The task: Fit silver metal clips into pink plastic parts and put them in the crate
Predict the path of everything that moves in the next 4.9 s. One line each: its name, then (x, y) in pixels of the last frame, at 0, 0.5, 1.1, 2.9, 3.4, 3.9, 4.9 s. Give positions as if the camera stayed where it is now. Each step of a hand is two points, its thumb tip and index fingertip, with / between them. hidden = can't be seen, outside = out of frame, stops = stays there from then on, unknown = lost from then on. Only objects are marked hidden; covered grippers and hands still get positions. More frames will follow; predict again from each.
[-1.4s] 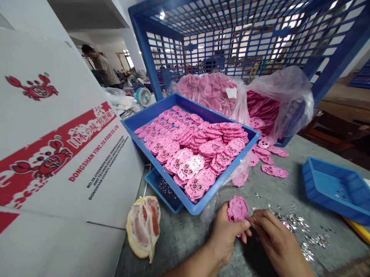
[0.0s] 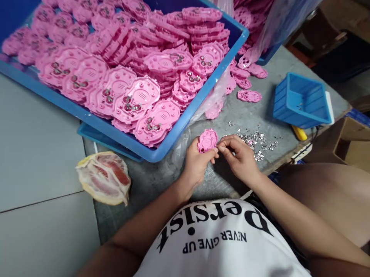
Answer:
pink plastic part: (208, 142) (208, 142) (213, 147) (215, 148) (214, 145) (208, 142) (208, 142)
left hand: (219, 150)/(212, 143) (218, 151)/(213, 144) (205, 131)/(221, 143) (205, 133)/(225, 139) (222, 149)/(217, 143) (218, 143)/(213, 139) (202, 133)/(214, 134)
right hand: (220, 146)/(219, 152) (216, 147)/(221, 151) (220, 146)/(223, 153) (220, 146)/(220, 151) (272, 114)/(271, 111) (251, 128)/(247, 128) (244, 126)/(239, 127)

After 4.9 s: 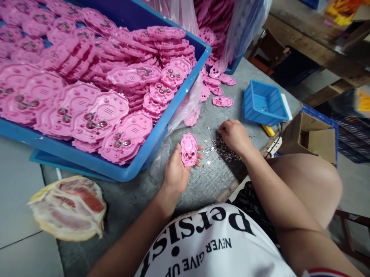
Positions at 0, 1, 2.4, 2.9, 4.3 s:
left hand: (181, 142)/(194, 141) (182, 142)/(194, 142) (199, 153)/(192, 148) (201, 154)/(191, 149) (205, 158)/(193, 142)
right hand: (222, 130)/(218, 131) (217, 132)/(214, 132) (195, 155)/(203, 150) (199, 156)/(199, 159) (198, 149)/(205, 156)

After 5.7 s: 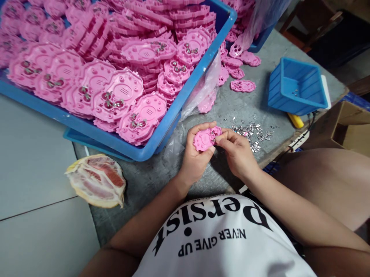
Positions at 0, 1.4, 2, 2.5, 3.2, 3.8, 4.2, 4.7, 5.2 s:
silver metal clip: hidden hidden hidden hidden hidden hidden (217, 127) (218, 140) (214, 144)
left hand: (218, 148)/(209, 128) (209, 143)/(201, 119) (216, 145)/(208, 132) (214, 140)/(210, 134) (213, 140)/(210, 135) (214, 140)/(209, 134) (213, 139)/(206, 132) (218, 144)/(206, 135) (216, 142)/(203, 136)
right hand: (215, 140)/(219, 144) (223, 134)/(225, 133) (266, 117)/(261, 115) (256, 115)/(253, 115) (251, 114)/(245, 113) (222, 116)/(219, 112) (218, 126)/(217, 128) (217, 140)/(220, 141) (217, 144)/(216, 150)

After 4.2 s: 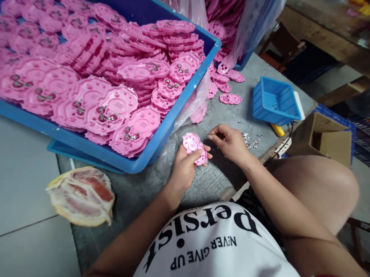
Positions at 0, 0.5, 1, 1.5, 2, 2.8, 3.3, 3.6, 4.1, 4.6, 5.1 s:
pink plastic part: (195, 148) (195, 149) (193, 149) (193, 147) (196, 151) (201, 156) (200, 154) (198, 150) stops
silver metal clip: (209, 136) (210, 149) (206, 153) (207, 153) (208, 150) (205, 160) hidden hidden hidden hidden hidden
left hand: (205, 149)/(199, 141) (210, 153)/(198, 145) (208, 151)/(195, 145) (209, 151)/(197, 145) (193, 140)/(199, 144) (188, 141)/(209, 146) (208, 146)/(203, 144) (208, 154)/(199, 144) stops
right hand: (210, 135)/(209, 137) (209, 150)/(212, 150) (209, 154)/(208, 158) (205, 152)/(210, 154) (206, 149)/(211, 154) (203, 158)/(209, 163) (209, 152)/(214, 151) (260, 133)/(255, 133) (257, 140)/(253, 139) (245, 136)/(241, 131) (229, 148)/(222, 143)

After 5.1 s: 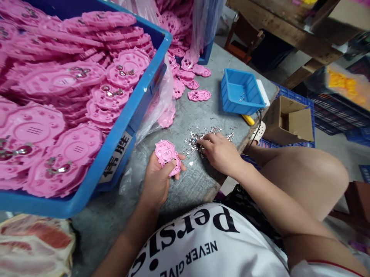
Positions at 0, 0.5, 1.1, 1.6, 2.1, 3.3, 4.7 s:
right hand: (204, 148)/(198, 143) (206, 146)/(194, 143) (192, 173)/(180, 166) (205, 149)/(197, 144) (192, 140)/(192, 140) (205, 144)/(203, 144) (199, 136)/(197, 137)

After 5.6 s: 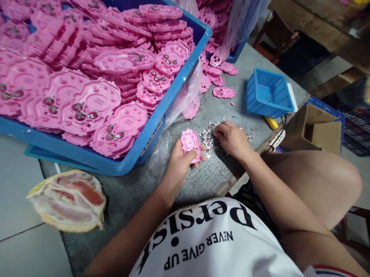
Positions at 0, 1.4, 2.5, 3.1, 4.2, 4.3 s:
pink plastic part: (191, 145) (183, 142) stops
left hand: (200, 149)/(194, 140) (193, 145)/(186, 135) stops
right hand: (217, 133)/(214, 136) (219, 140)/(217, 135) (215, 143)/(212, 145) (213, 141)/(211, 143) (211, 142)/(208, 143) (210, 143)/(207, 144)

